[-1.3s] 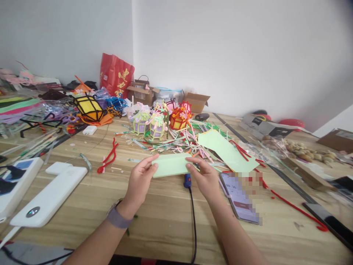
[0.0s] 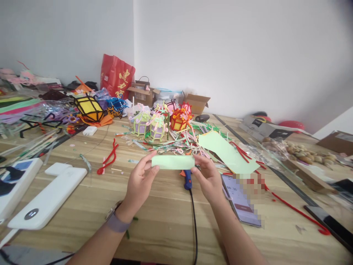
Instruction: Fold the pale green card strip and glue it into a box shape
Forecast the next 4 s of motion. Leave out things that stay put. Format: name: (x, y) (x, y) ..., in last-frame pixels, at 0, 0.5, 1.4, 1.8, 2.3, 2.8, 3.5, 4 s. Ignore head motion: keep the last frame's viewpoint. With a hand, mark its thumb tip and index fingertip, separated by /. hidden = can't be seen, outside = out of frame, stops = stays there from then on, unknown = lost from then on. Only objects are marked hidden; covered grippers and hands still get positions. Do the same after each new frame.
left hand: (158, 165)/(154, 151) (157, 162)/(157, 155) (162, 167)/(162, 159) (161, 167)/(161, 161) (163, 169)/(161, 160) (161, 167)/(161, 163) stops
right hand: (192, 167)/(192, 156) (188, 169)/(186, 168) (188, 166)/(186, 159) (188, 166)/(184, 161) (188, 166)/(185, 162) (189, 166)/(185, 162) (189, 166)/(184, 164) (187, 164)/(186, 168)

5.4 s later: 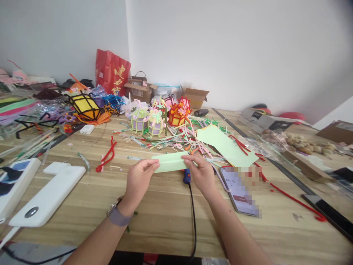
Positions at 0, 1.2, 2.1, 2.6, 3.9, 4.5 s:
folded pale green card strip: (170, 162) (168, 168) (167, 172) (161, 169) (164, 163) (164, 163)
left hand: (159, 163)/(159, 161) (154, 158)/(149, 148) (159, 161)/(154, 146) (153, 163)/(153, 151) (154, 168)/(156, 165) (155, 169)/(156, 162)
right hand: (186, 159)/(181, 159) (185, 160)/(183, 155) (180, 162)/(179, 152) (175, 166)/(172, 160) (174, 168)/(171, 165) (174, 169)/(171, 165)

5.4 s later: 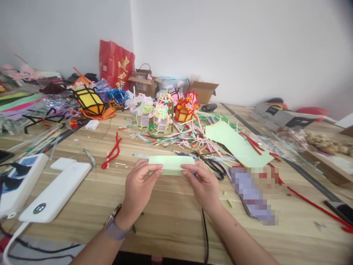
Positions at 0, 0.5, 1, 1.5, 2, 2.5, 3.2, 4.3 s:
left hand: (160, 169)/(163, 167) (163, 168)/(164, 170) (166, 173)/(169, 175) (167, 175)/(169, 177) (158, 164)/(156, 163) (163, 170)/(162, 169) (161, 170)/(150, 183) (155, 163)/(155, 155)
right hand: (184, 170)/(180, 167) (189, 166)/(185, 167) (173, 173)/(172, 173) (178, 173)/(174, 175) (208, 154)/(204, 158) (188, 164)/(185, 167) (191, 167)/(190, 168) (190, 169)/(190, 163)

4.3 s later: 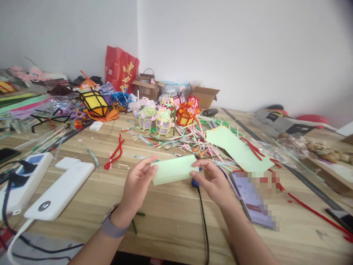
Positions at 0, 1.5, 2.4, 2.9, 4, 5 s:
left hand: (158, 164)/(157, 157) (164, 172)/(164, 168) (167, 175)/(168, 174) (167, 174)/(168, 174) (171, 178)/(173, 180) (160, 172)/(165, 169)
right hand: (191, 171)/(191, 166) (192, 169)/(187, 166) (182, 173)/(180, 169) (188, 171)/(184, 173) (177, 178)/(176, 181) (196, 165)/(194, 164)

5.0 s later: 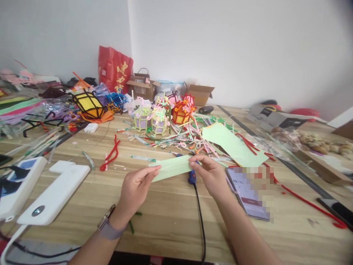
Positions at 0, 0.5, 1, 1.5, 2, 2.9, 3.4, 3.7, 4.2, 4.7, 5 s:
folded pale green card strip: (172, 167) (171, 163) (166, 167) (170, 157) (174, 159) (169, 164) (171, 165) (171, 164) (175, 162) (170, 164) (166, 166)
left hand: (155, 170)/(160, 167) (161, 173)/(160, 163) (160, 171)/(159, 170) (152, 166)/(153, 169) (142, 157)/(150, 164) (149, 159)/(151, 160) (150, 160)/(149, 167) (146, 159)/(148, 154) (158, 170)/(153, 155) (151, 164)/(151, 160) (146, 161)/(145, 158)
right hand: (190, 162)/(189, 162) (188, 164)/(187, 163) (180, 170)/(177, 172) (185, 167)/(183, 168) (192, 165)/(190, 167) (188, 166)/(183, 167) (189, 165)/(184, 165) (189, 165)/(184, 165) (191, 161)/(190, 159) (190, 158)/(186, 152) (184, 166)/(183, 150)

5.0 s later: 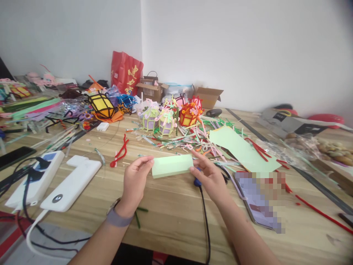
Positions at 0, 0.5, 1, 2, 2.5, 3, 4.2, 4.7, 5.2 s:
folded pale green card strip: (173, 166) (177, 162) (176, 162) (175, 166) (172, 168) (174, 163) (182, 168) (185, 168) (184, 170)
left hand: (154, 160)/(153, 157) (161, 165)/(161, 161) (160, 166)/(163, 163) (161, 169)/(163, 168) (159, 168)/(160, 169) (157, 169)/(162, 170) (170, 183)/(175, 184) (162, 161)/(160, 177) (164, 164)/(163, 172)
right hand: (190, 167)/(190, 151) (193, 166)/(190, 163) (191, 167)/(187, 165) (177, 172)/(174, 170) (178, 168)/(178, 169) (196, 168)/(194, 162) (202, 166)/(199, 168) (204, 172)/(202, 176) (201, 169)/(201, 174)

